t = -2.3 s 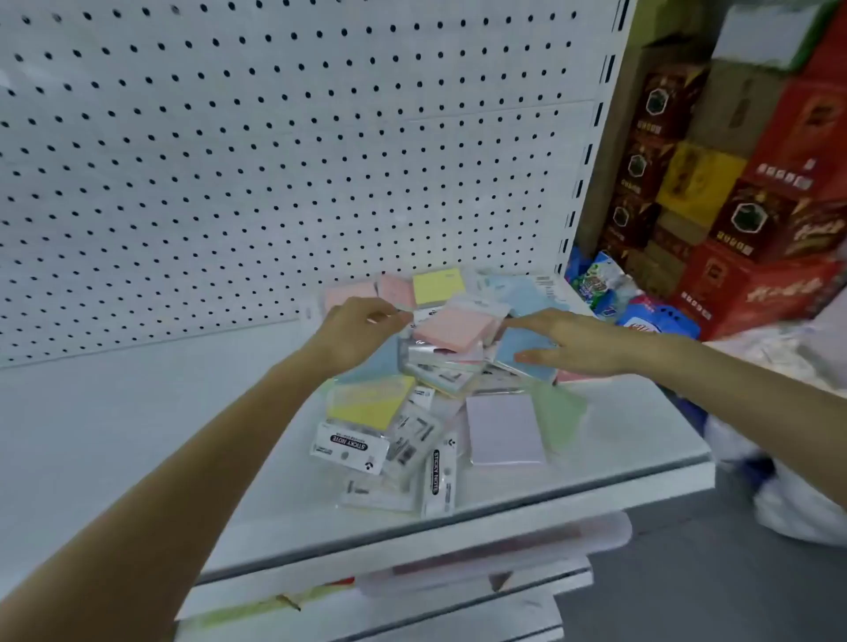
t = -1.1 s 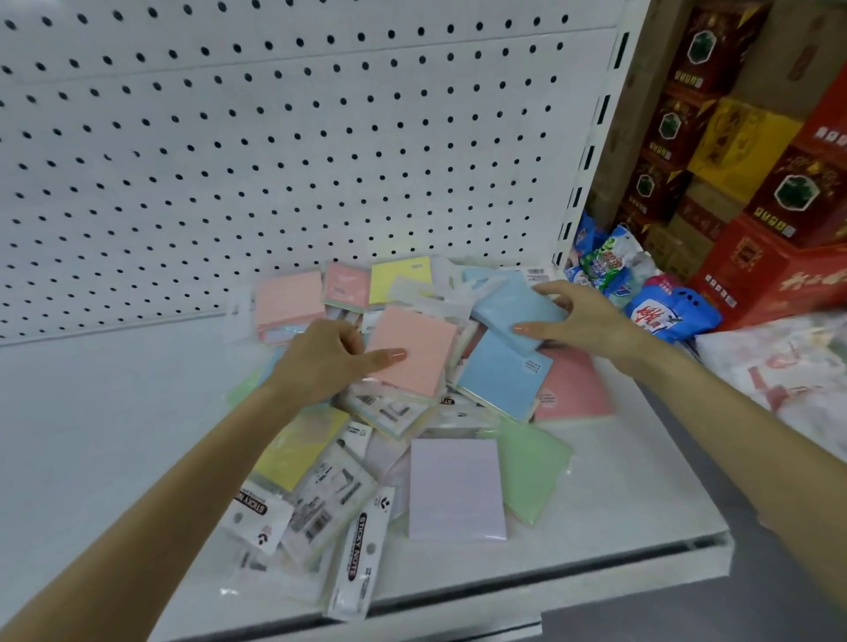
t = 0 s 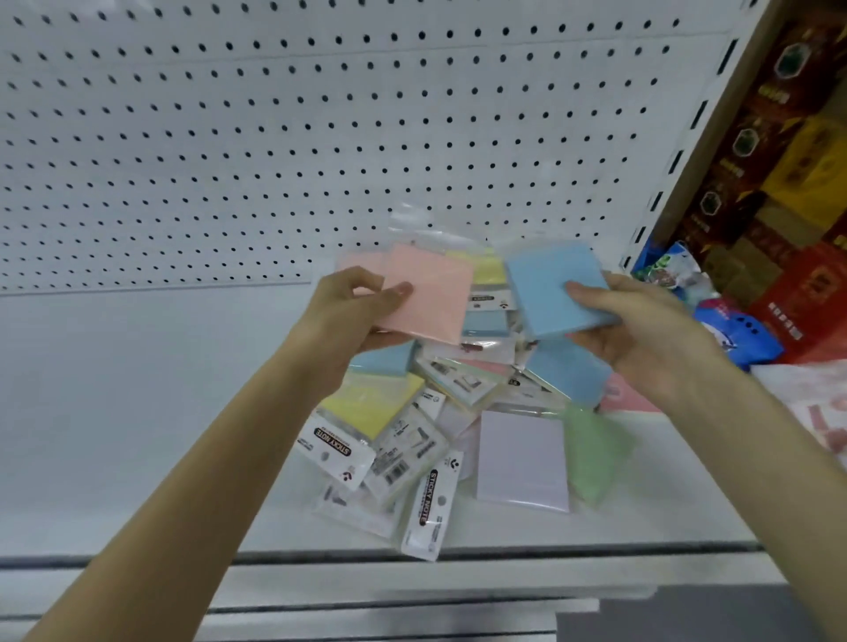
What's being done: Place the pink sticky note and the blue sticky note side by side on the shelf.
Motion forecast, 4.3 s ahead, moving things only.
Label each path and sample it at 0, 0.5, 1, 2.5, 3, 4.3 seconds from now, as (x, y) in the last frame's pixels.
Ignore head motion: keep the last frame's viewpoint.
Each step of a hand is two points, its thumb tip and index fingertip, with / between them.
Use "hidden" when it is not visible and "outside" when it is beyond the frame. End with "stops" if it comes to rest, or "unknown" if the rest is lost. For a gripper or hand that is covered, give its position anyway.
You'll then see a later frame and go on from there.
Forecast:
pink sticky note pack in clear bag: (426, 294) (134, 306) outside outside outside outside
blue sticky note pack in clear bag: (557, 289) (263, 295) (47, 367) outside outside outside
left hand: (404, 285)/(387, 297) (126, 331)/(135, 311) outside outside outside outside
right hand: (566, 286)/(563, 276) (268, 298)/(272, 276) (62, 366)/(79, 329) outside outside outside

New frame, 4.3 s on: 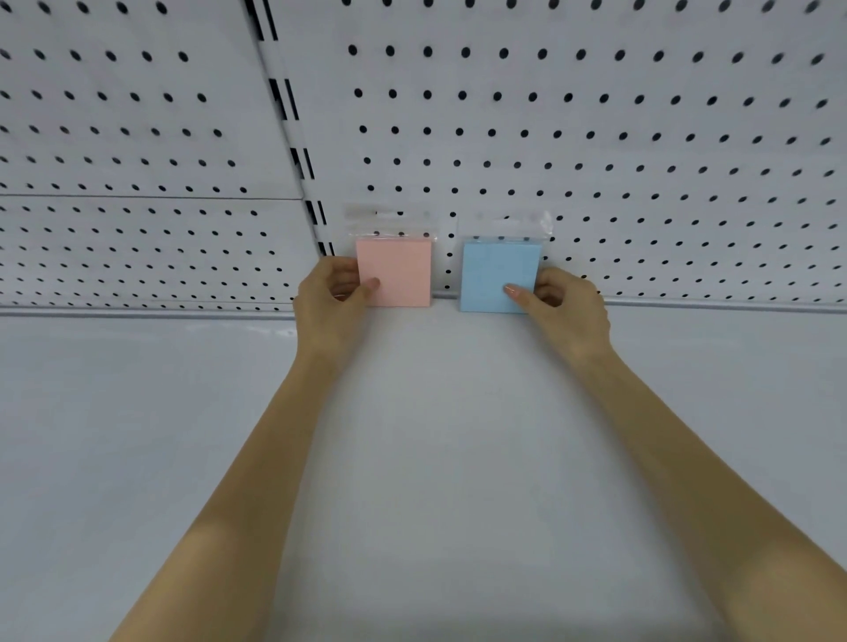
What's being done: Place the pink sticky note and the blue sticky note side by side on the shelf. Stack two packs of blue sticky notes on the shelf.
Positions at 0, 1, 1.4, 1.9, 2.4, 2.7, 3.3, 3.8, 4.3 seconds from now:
left hand: (371, 280)/(362, 266) (367, 278)/(332, 262) (484, 333)/(446, 259) outside outside outside outside outside outside
right hand: (510, 283)/(520, 289) (511, 290)/(531, 284) (659, 352)/(653, 283) outside outside outside outside outside outside

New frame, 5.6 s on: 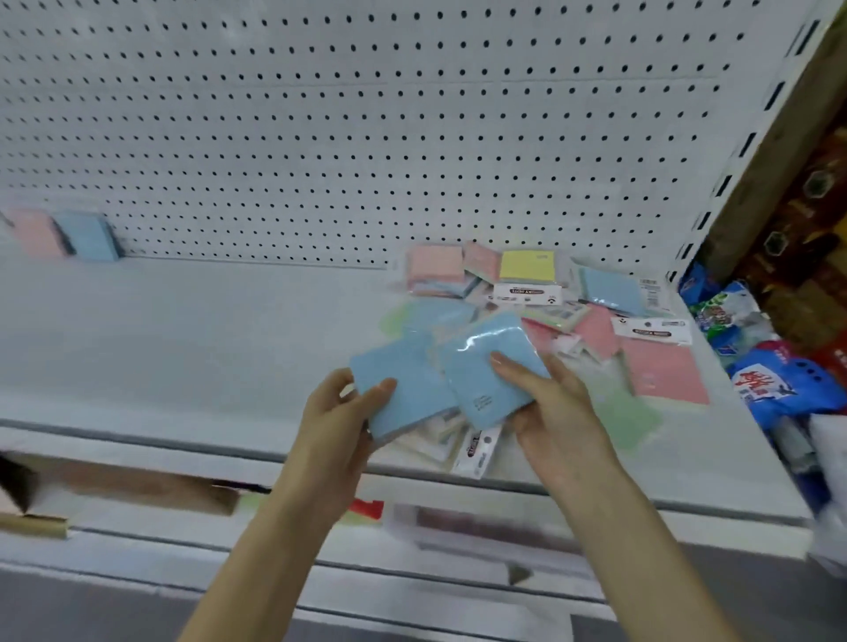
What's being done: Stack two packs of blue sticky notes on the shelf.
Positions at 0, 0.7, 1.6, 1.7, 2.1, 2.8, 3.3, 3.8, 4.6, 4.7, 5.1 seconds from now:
blue sticky note pack with white header card: (494, 369) (47, 475) (46, 384) (26, 361) outside (63, 260) (73, 242) (59, 236) (67, 235) stops
blue sticky note pack in clear glossy bag: (402, 384) (52, 450) (42, 384) (27, 362) outside outside outside outside (7, 262) outside (21, 247)
left hand: (388, 386)/(389, 375) (40, 478)/(30, 435) (24, 389)/(33, 367) (20, 368)/(14, 346) outside outside outside outside outside outside outside
right hand: (489, 361)/(491, 347) (80, 454)/(115, 451) (83, 345)/(73, 336) (57, 329)/(54, 320) outside (81, 265)/(91, 242) (91, 254)/(100, 239) (89, 239)/(87, 210) (93, 237)/(108, 225) (94, 237)/(110, 230) (93, 231)/(105, 232)

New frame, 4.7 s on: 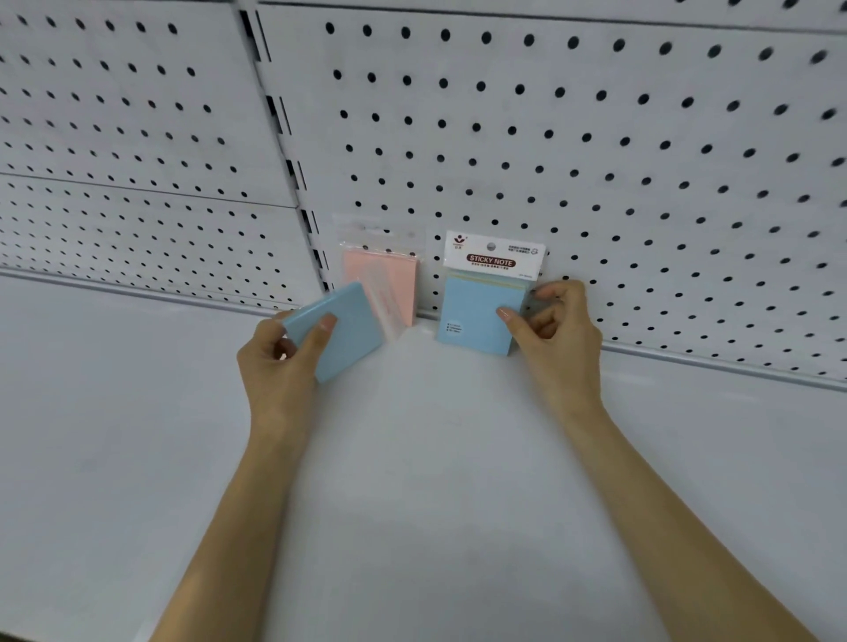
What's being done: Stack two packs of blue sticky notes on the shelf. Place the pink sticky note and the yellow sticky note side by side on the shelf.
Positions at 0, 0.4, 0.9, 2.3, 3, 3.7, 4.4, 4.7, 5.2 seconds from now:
blue sticky note pack with white header card: (480, 310) (481, 308) hidden (491, 249) stops
blue sticky note pack in clear glossy bag: (335, 331) (379, 315) (489, 309) (486, 318) (472, 312) stops
left hand: (331, 315)/(318, 318) (353, 316)/(352, 326) (456, 326)/(461, 322) (452, 322)/(441, 318) (517, 390)/(499, 326) outside outside outside outside
right hand: (503, 307)/(535, 297) (509, 299)/(529, 302) (503, 340)/(514, 342) (503, 343)/(523, 336) (667, 433)/(652, 351) outside outside unknown

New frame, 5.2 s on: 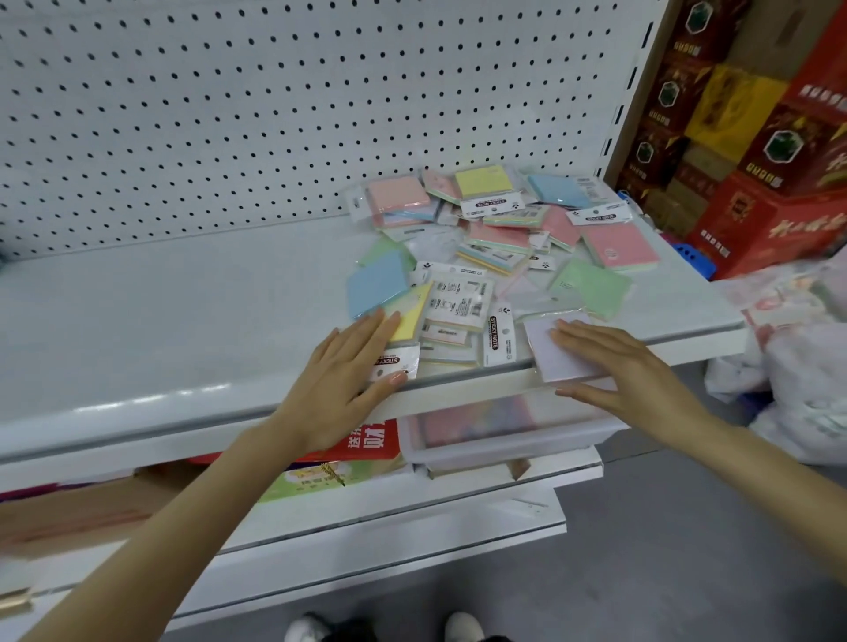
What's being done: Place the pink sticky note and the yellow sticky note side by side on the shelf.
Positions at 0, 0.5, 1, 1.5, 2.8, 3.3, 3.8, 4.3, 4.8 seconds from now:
pink sticky note pack with pale lilac back: (560, 347) (557, 337) (584, 291) (484, 315) (312, 337) (299, 309) (100, 302) outside outside
yellow sticky note pack with white header card: (405, 315) (395, 330) (394, 331) (384, 334) (427, 347) (456, 315) (232, 318) (87, 294) (120, 281)
left hand: (398, 371)/(397, 312) (381, 381)/(388, 329) (376, 340)/(397, 314) (361, 340)/(399, 332) (283, 330)/(308, 330) (269, 310)/(294, 300) (99, 309)/(120, 299) outside outside
right hand: (560, 389)/(554, 328) (558, 356)/(555, 330) (609, 250)/(617, 292) (496, 314)/(500, 287) (391, 348)/(402, 354) (448, 279)/(439, 282) (143, 260)/(163, 251) (14, 274)/(34, 287) (63, 263)/(82, 258)

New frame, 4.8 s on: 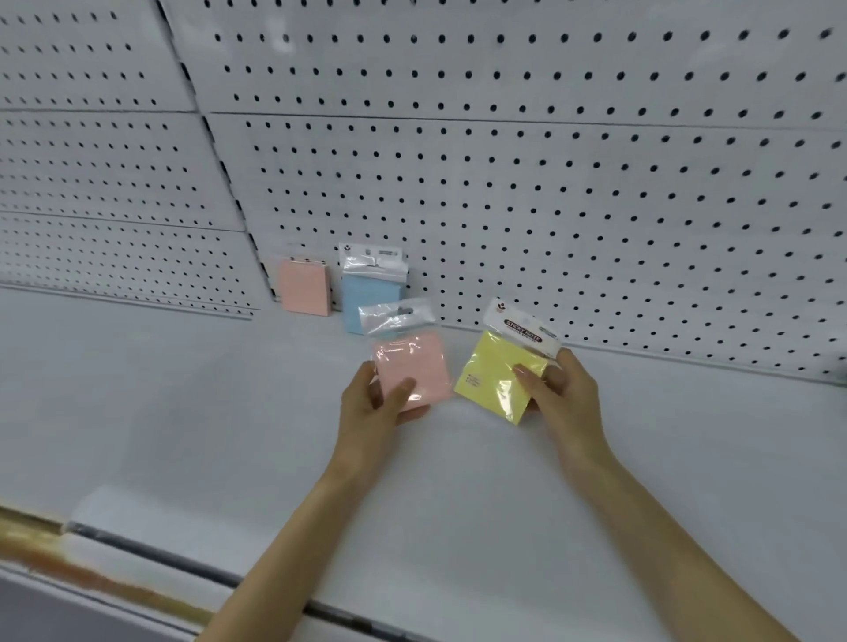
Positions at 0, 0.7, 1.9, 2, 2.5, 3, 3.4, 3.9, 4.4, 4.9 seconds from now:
pink sticky note pack with pale lilac back: (412, 369) (361, 334) (330, 320) (333, 322) (338, 325) (290, 305) (299, 298) (302, 294) stops
yellow sticky note pack with white header card: (502, 376) (476, 337) (452, 309) stops
left hand: (411, 382)/(409, 368) (342, 337)/(356, 326) (312, 323)/(326, 313) (314, 324)/(328, 315) (318, 326)/(331, 317) (275, 310)/(271, 302) (287, 299)/(283, 284) stops
right hand: (517, 372)/(529, 368) (487, 330)/(498, 298) (457, 313)/(472, 311) (459, 311)/(473, 311) (460, 308)/(473, 312) (455, 312)/(472, 316) (453, 318)/(470, 319) (459, 322)/(473, 320) (454, 319)/(470, 319) (451, 324)/(471, 318)

